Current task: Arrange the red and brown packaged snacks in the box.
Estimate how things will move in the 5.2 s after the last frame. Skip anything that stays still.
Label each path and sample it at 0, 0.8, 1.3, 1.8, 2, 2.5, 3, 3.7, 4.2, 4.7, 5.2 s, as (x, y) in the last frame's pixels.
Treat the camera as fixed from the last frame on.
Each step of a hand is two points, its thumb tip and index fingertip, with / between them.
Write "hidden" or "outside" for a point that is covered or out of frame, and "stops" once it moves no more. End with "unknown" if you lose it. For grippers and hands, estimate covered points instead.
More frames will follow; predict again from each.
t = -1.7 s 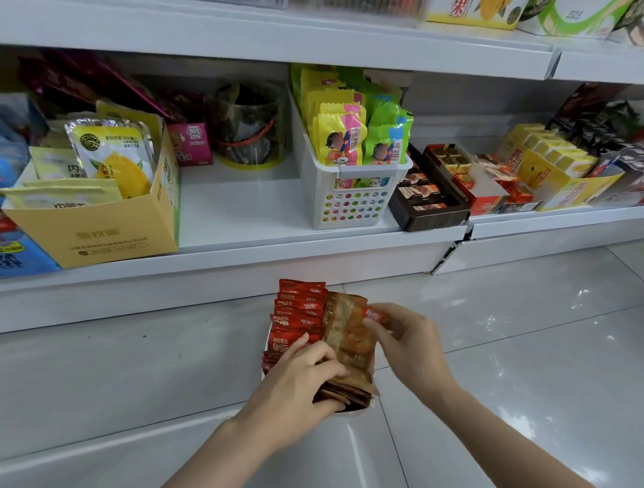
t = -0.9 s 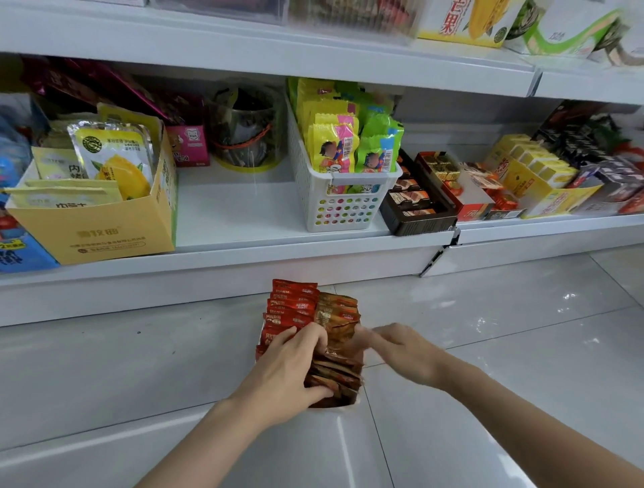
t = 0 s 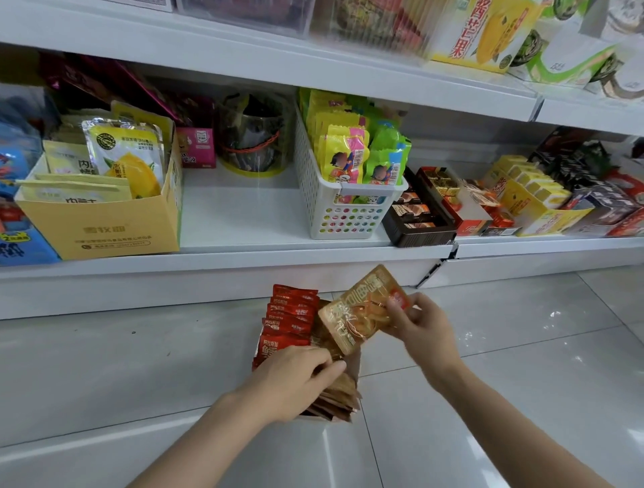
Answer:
brown snack packet: (363, 309) (353, 339) (355, 336) (351, 336) (348, 334) (376, 335) (366, 324) (333, 348) (335, 367) hidden hidden
brown snack packet: hidden hidden hidden hidden hidden hidden hidden hidden (334, 329) (335, 331) (366, 330)
left hand: (347, 361)/(327, 380) (333, 357)/(340, 329) (352, 374)/(361, 337) (331, 354)/(334, 321) (326, 351)/(329, 316) (344, 375)/(355, 354) (330, 366)/(335, 377) (330, 366)/(331, 312) (330, 356)/(337, 355) (349, 357)/(334, 376) (343, 335)/(334, 317)
right hand: (388, 300)/(391, 310) (376, 308)/(374, 311) (361, 309)/(356, 310) (365, 314)/(353, 310) (363, 308)/(358, 307) (386, 309)/(368, 315) (380, 305)/(372, 302) (347, 335)/(340, 329) (354, 327)/(348, 315) (351, 324)/(357, 330) (386, 301)/(385, 298)

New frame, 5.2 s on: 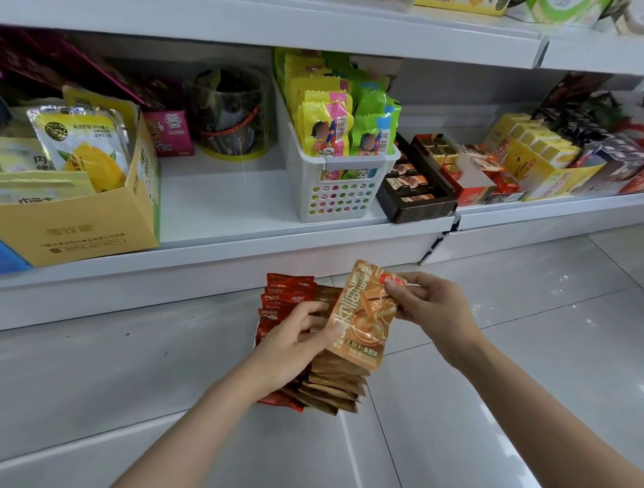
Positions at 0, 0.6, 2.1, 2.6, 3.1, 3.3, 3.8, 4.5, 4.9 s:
brown snack packet: (365, 314) (346, 319) (377, 301) (352, 310) (336, 334) (336, 331) (339, 355) hidden hidden
brown snack packet: hidden hidden hidden hidden hidden hidden (335, 310) (365, 305) (376, 310)
left hand: (341, 322)/(332, 303) (336, 349)/(334, 289) (371, 371)/(357, 298) (334, 363)/(342, 357) (326, 353)/(325, 355) (329, 347)/(325, 347) (342, 349)/(338, 347) (347, 348)/(338, 346) (348, 326)/(346, 319)
right hand: (386, 282)/(384, 279) (370, 287)/(389, 271) (392, 277)/(375, 284) (363, 302)/(356, 288) (343, 332)/(335, 321) (343, 326)/(340, 327) (368, 298)/(349, 302) (381, 276)/(380, 276) (395, 272)/(395, 270)

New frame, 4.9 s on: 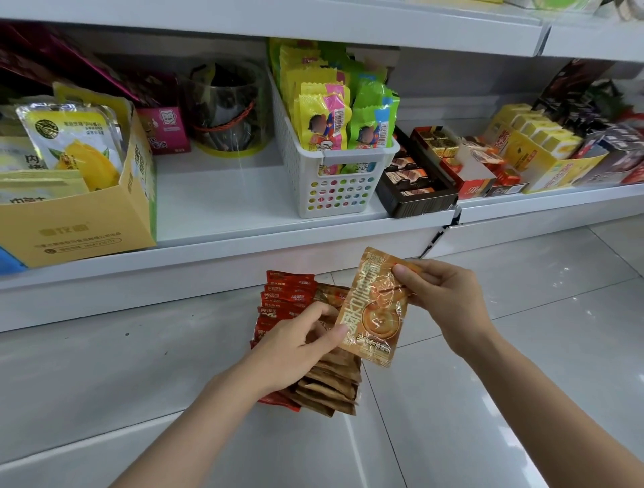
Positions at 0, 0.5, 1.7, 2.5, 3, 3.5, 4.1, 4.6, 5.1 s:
brown snack packet: (376, 306) (348, 315) (336, 306) (382, 282) (335, 323) (337, 338) hidden hidden hidden
brown snack packet: hidden hidden hidden (332, 307) (332, 307) (332, 307) (346, 301) (399, 295) (359, 309)
left hand: (348, 323)/(347, 315) (345, 325)/(342, 290) (329, 316)/(333, 272) (347, 373)/(345, 350) (336, 375)/(330, 355) (341, 363)/(333, 345) (337, 364)/(330, 352) (359, 346)/(350, 325) (351, 330)/(349, 300)
right hand: (396, 267)/(395, 265) (371, 275)/(372, 276) (348, 284)/(349, 271) (397, 259)/(385, 263) (345, 310)/(336, 300) (354, 302)/(348, 289) (367, 284)/(368, 294) (419, 260)/(423, 262) (382, 269)/(376, 274)

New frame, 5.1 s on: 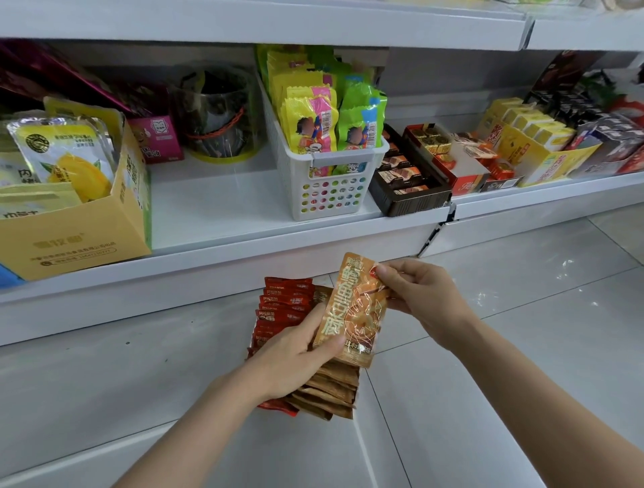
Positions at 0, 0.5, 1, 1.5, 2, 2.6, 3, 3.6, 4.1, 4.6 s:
brown snack packet: (354, 309) (342, 295) (356, 301) (346, 291) (380, 281) (332, 320) (334, 343) hidden hidden hidden
brown snack packet: (327, 302) (327, 302) (327, 302) (327, 302) (327, 302) (327, 302) (327, 302) (329, 310) (387, 291) (342, 301)
left hand: (348, 330)/(345, 300) (328, 303)/(339, 272) (335, 320)/(339, 293) (331, 308)/(342, 282) (328, 345)/(337, 341) (325, 343)/(323, 309) (332, 343)/(336, 329) (335, 342)/(341, 333) (341, 326)/(340, 339) (342, 330)/(346, 292)
right hand: (378, 269)/(372, 273) (345, 275)/(368, 261) (362, 273)/(351, 279) (352, 262)/(353, 270) (405, 256)/(387, 262) (345, 316)/(335, 306) (350, 290)/(346, 298) (353, 300)/(353, 300) (411, 265)/(407, 276) (370, 269)/(363, 280)

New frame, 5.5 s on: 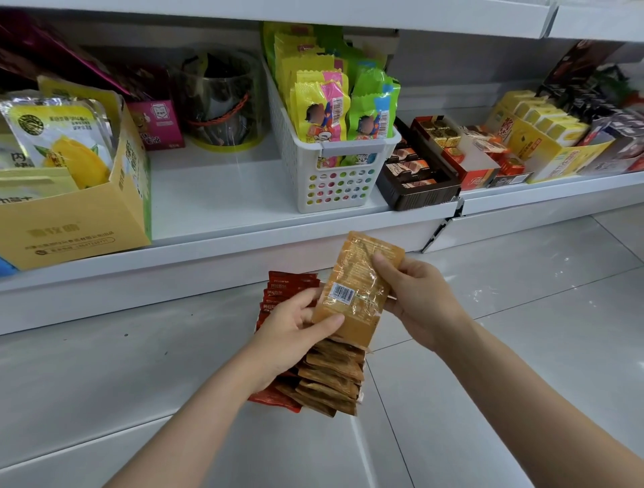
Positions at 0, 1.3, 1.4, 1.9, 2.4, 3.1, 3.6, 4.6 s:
brown snack packet: (358, 289) (352, 284) (345, 287) (343, 293) (342, 305) (341, 291) hidden hidden
left hand: (347, 318)/(342, 287) (341, 403)/(356, 335) (342, 399)/(356, 334) (335, 388)/(352, 327) (338, 364)/(340, 293) (315, 364)/(316, 335) (342, 340)/(342, 323) (292, 327)/(292, 312)
right hand: (372, 257)/(360, 264) (363, 271)/(355, 273) (357, 274)/(350, 276) (356, 277)/(349, 276) (347, 293)/(337, 286) (362, 365)/(366, 332) (365, 350)/(370, 337) (352, 359)/(369, 341)

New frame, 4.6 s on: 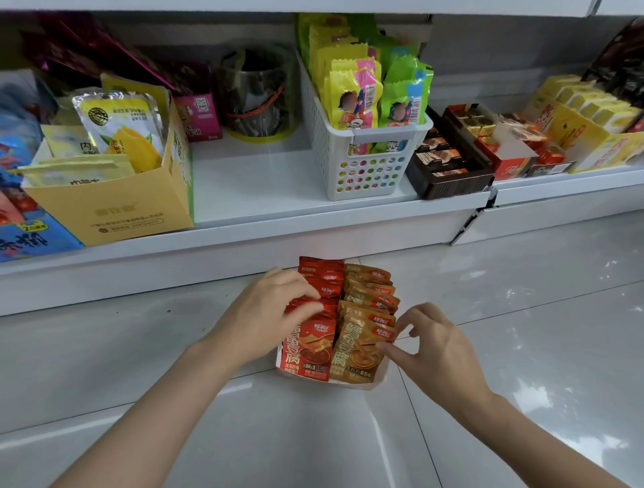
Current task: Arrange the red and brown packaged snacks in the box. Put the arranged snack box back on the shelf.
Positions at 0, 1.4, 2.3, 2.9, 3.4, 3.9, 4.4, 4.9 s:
box of red and brown snack packets: (338, 323) (338, 323) (338, 323) (338, 323) (330, 312) (319, 314) (304, 315) (256, 209)
left hand: (320, 308)/(320, 294) (305, 279)/(303, 275) (320, 287)/(309, 244) (339, 325)/(314, 266) (299, 350)/(299, 324) (322, 364)/(292, 323) (303, 380)/(255, 324) (256, 269)/(201, 217)
right hand: (377, 342)/(394, 326) (382, 336)/(385, 313) (372, 320)/(395, 265) (364, 348)/(384, 288) (367, 334)/(362, 331) (340, 357)/(348, 322) (333, 387)/(350, 327) (295, 264)/(304, 219)

